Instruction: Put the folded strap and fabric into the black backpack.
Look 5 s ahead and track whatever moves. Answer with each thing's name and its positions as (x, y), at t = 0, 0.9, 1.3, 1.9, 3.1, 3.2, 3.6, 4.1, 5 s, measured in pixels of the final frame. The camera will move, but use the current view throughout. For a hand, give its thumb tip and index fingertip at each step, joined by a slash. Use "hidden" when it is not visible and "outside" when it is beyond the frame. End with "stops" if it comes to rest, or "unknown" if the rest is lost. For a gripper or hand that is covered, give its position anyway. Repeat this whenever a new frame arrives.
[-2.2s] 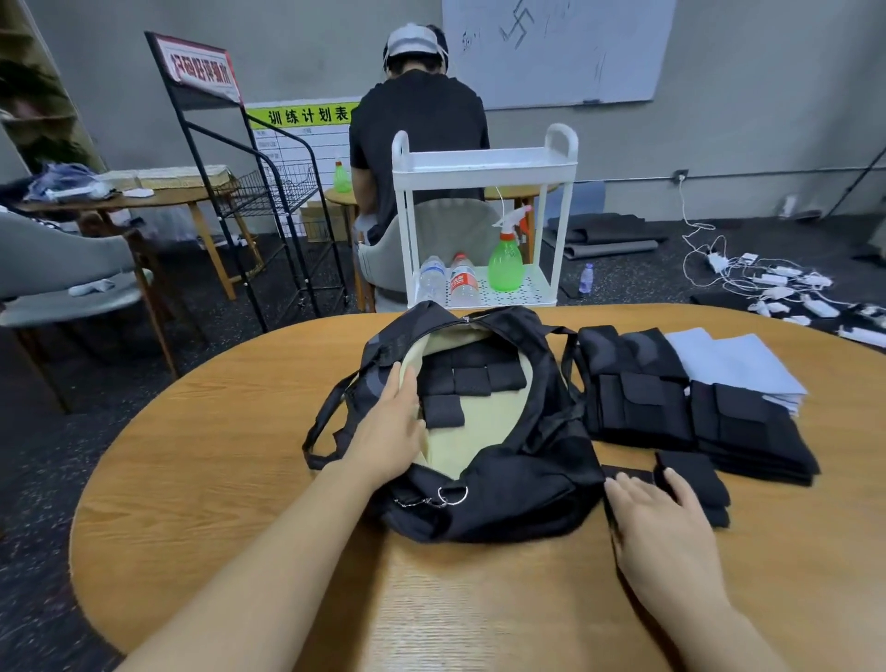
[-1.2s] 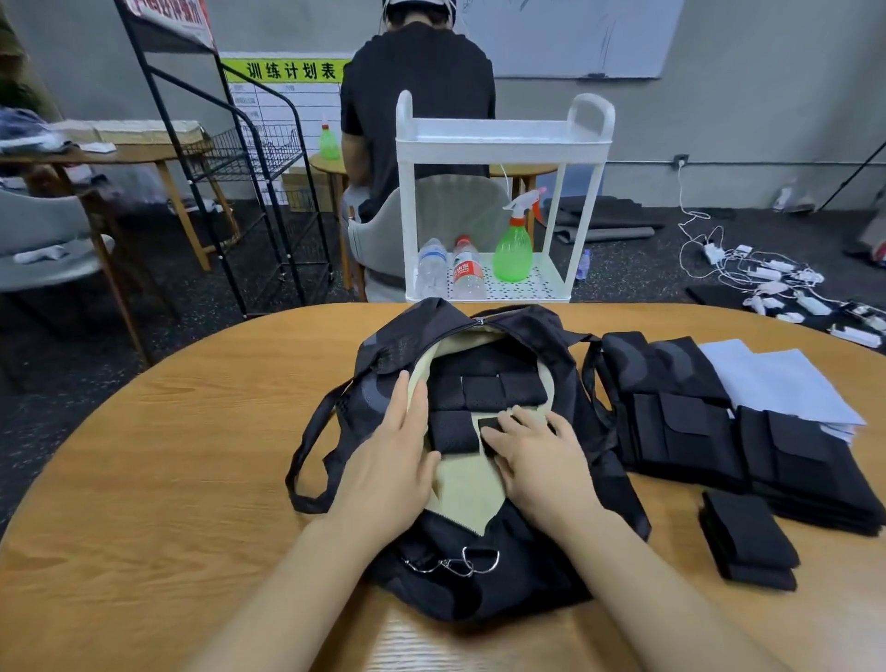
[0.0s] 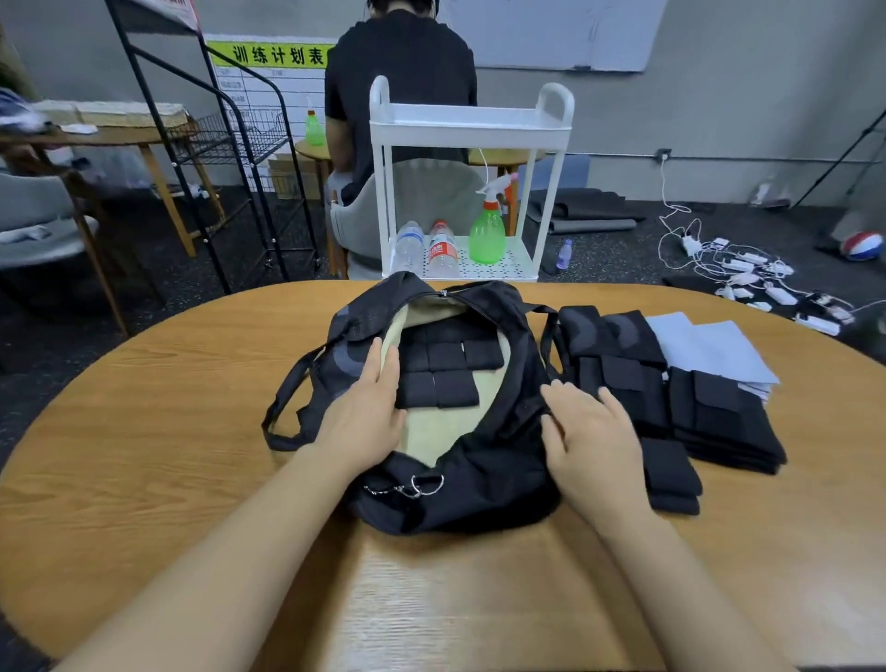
black backpack with cream lining: (436, 405) (447, 406) (438, 413) (435, 411) (441, 404) (441, 403) (445, 407) (433, 409) (433, 381)
small folded black strap: (669, 468) (654, 448) (488, 367) (494, 382) stops
small folded black strap: (673, 500) (673, 500) (673, 500) (673, 500) (651, 487) (649, 486) (666, 497) (483, 361) (418, 315)
left hand: (399, 406)/(389, 340) (402, 406)/(389, 340) (402, 405)/(386, 336) (394, 408)/(384, 341) (389, 405)/(383, 339) (390, 405)/(383, 339) (392, 403)/(385, 336) (391, 383)/(376, 306) unknown
right hand: (547, 426)/(542, 399) (655, 471)/(649, 443) (498, 369)/(491, 360) (516, 390)/(500, 389) (620, 489)/(612, 464) (649, 529)/(644, 491) (664, 497)/(648, 492) (496, 406)/(482, 393) (405, 369)/(411, 344)

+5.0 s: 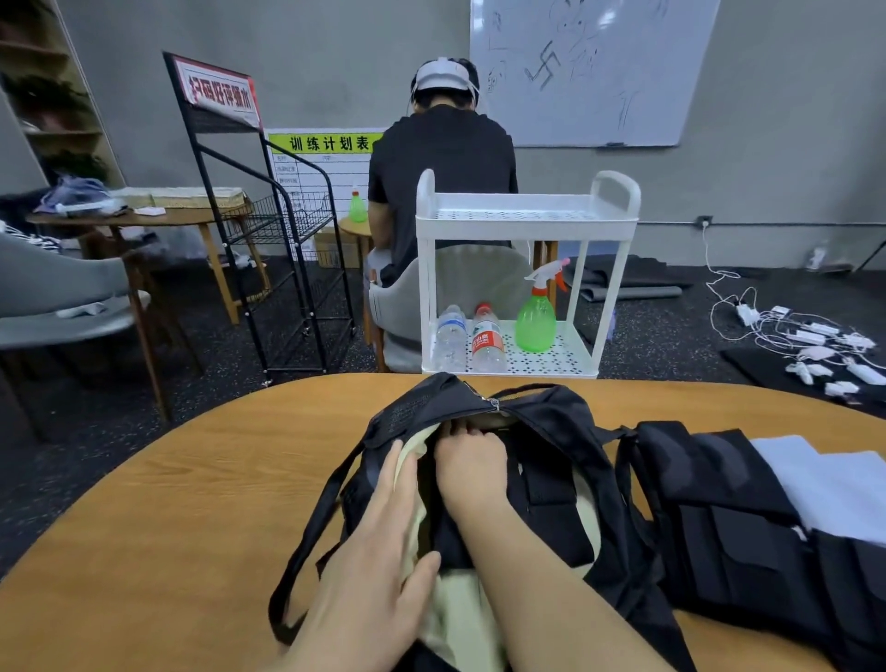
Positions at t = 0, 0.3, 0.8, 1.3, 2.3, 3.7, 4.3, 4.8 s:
black backpack with cream lining: (492, 556) (493, 543) (498, 552) (503, 556) (504, 573) (498, 565) (494, 543) (503, 557)
small folded black strap: (464, 432) (461, 440) (466, 446) (471, 440) (474, 461) hidden hidden hidden
folded black strap with velcro tab: (748, 554) (748, 554) (748, 554) (748, 554) (745, 551) (511, 447) stops
right hand: (447, 498)/(454, 466) (446, 452)/(452, 418) (438, 489)/(447, 435) (434, 460)/(453, 423) (743, 606)/(737, 545) (517, 531)/(515, 474) (521, 458)/(515, 426) (510, 477)/(507, 442)

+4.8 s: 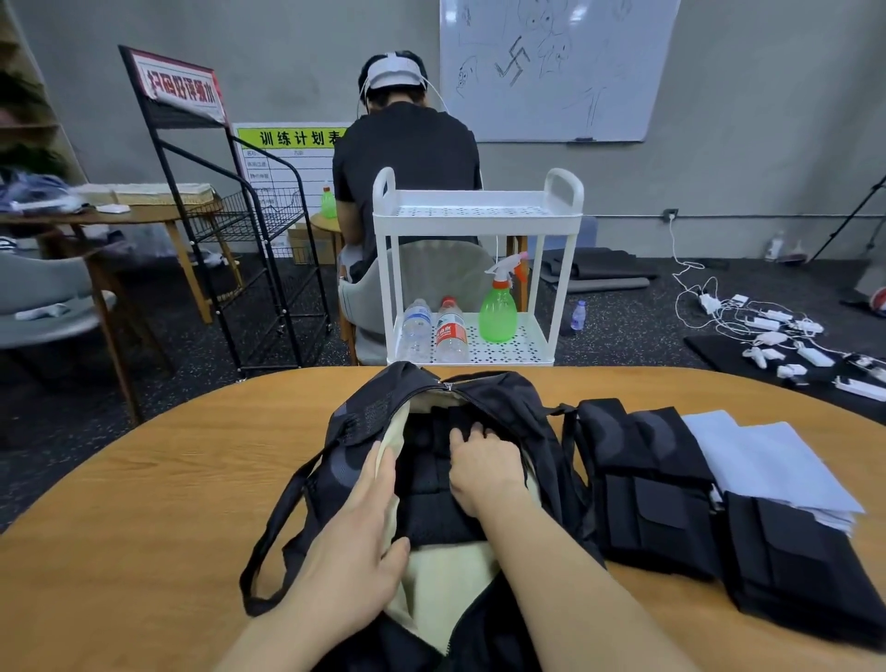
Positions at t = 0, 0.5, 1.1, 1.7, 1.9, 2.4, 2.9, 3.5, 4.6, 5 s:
black backpack with cream lining: (446, 527) (450, 548) (452, 537) (454, 535) (458, 541) (436, 552) (430, 531) (430, 538) (448, 547) (448, 549)
folded black strap with velcro tab: (659, 518) (659, 518) (657, 516) (665, 508) (646, 470) (445, 441) (458, 428) (456, 432) (466, 425) (466, 425)
left hand: (409, 530)/(382, 436) (404, 533)/(385, 435) (405, 538)/(393, 444) (404, 538)/(401, 444) (403, 536)/(403, 438) (378, 523)/(385, 421) (375, 510)/(377, 405) (369, 529)/(380, 419) (366, 558)/(380, 449) (364, 555)/(377, 449)
right hand: (463, 458)/(462, 426) (573, 563)/(561, 543) (637, 547)/(652, 492) (691, 534)/(677, 528) (665, 481)/(659, 472) (484, 521)/(466, 463) (478, 430)/(466, 392) (473, 446)/(458, 407) (619, 535)/(640, 477) (623, 545)/(649, 524)

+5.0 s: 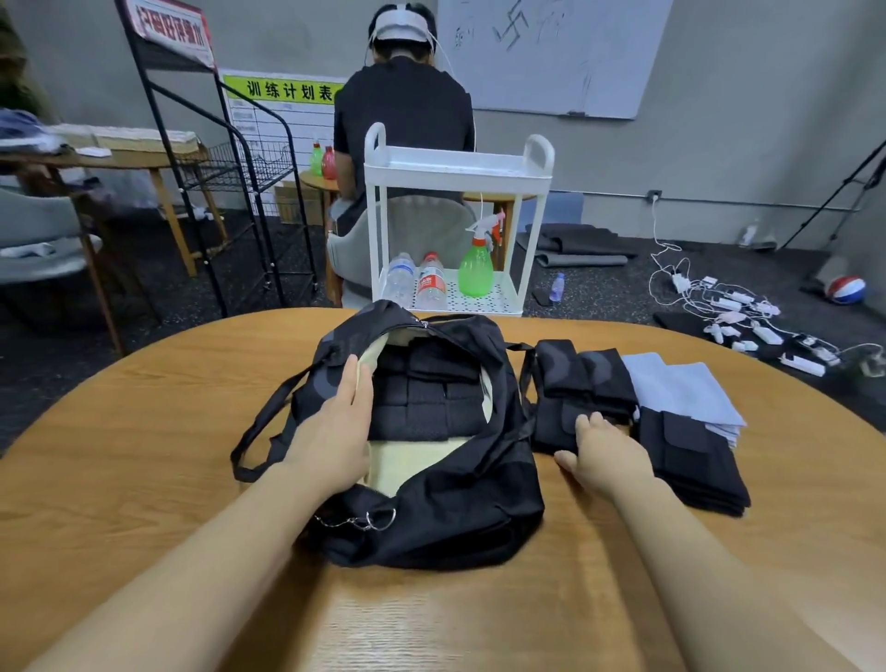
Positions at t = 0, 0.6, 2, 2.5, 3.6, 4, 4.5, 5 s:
folded black strap with velcro tab: (579, 423) (452, 384) (434, 404) (434, 404) hidden hidden hidden hidden
folded black strap with velcro tab: hidden (581, 439) (581, 439) (569, 433) (436, 392) (429, 395) stops
right hand: (556, 445)/(580, 431) (472, 430)/(459, 381) (513, 431)/(505, 414) (563, 459)/(566, 406) (455, 412)/(444, 378) (442, 447)/(433, 416) (406, 418)/(424, 390) (397, 411)/(408, 368)

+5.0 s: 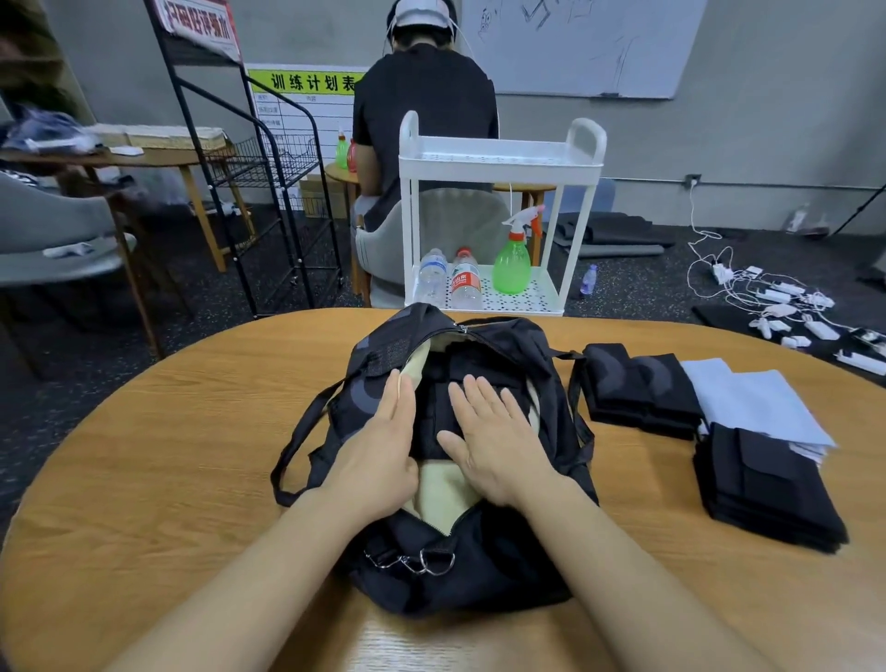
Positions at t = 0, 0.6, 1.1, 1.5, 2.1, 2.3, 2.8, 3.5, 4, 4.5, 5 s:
black backpack with cream lining: (454, 457) (457, 449) (464, 461) (460, 455) (462, 443) (462, 434) (468, 423) (461, 428) stops
folded black strap with velcro tab: (770, 475) (770, 475) (770, 475) (770, 475) (770, 475) (770, 475) (770, 475) (770, 475) (771, 473) (719, 485) (689, 515)
stack of folded black velcro straps: (775, 525) (775, 525) (775, 525) (775, 525) (775, 525) (775, 525) (775, 525) (775, 525) (757, 516) (718, 533) (706, 548)
left hand: (400, 453)/(404, 369) (393, 456)/(417, 371) outside/(481, 489) (432, 585)/(410, 526) (391, 615)/(412, 542) (400, 578)/(410, 526) (460, 546)/(456, 486) (658, 474)/(650, 432) (741, 464)/(695, 420) (688, 495)/(678, 447) (654, 532)/(646, 508)
right hand: (442, 428)/(452, 378) (512, 535)/(545, 532) (540, 656)/(532, 523) (534, 623)/(569, 527) (555, 586)/(591, 536) (553, 572)/(588, 518) (549, 539)/(567, 485) (697, 535)/(681, 489) (801, 486)/(820, 471) (745, 504)/(768, 477) (705, 539)/(730, 517)

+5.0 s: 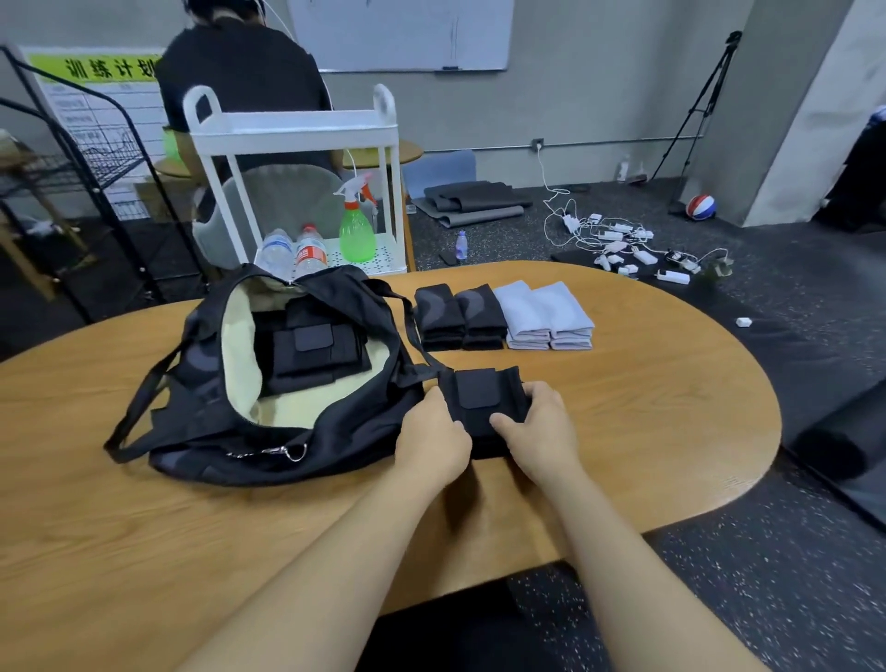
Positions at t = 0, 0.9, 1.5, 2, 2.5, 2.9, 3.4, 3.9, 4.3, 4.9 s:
folded black strap with velcro tab: (480, 398) (355, 345) (324, 382) (333, 410) (335, 416) (334, 415) (331, 420) (307, 416) stops
stack of folded black velcro straps: (485, 441) (485, 441) (485, 441) (485, 441) (485, 441) (485, 441) (485, 441) (485, 441) (490, 413) (494, 414)
left hand: (453, 417)/(450, 402) (305, 346)/(307, 331) (268, 377)/(284, 370) (281, 414)/(294, 409) (288, 416)/(290, 406) (290, 424)/(285, 398) (290, 436)/(300, 396) (386, 374)/(396, 353) (483, 428)/(450, 396) (483, 427)/(447, 399)
right hand: (495, 413)/(514, 393) (390, 333)/(395, 348) (353, 365)/(350, 377) (359, 386)/(357, 391) (365, 384)/(360, 388) (337, 411)/(358, 395) (344, 420)/(346, 405) (424, 381)/(414, 376) (492, 416)/(520, 400) (504, 408)/(533, 392)

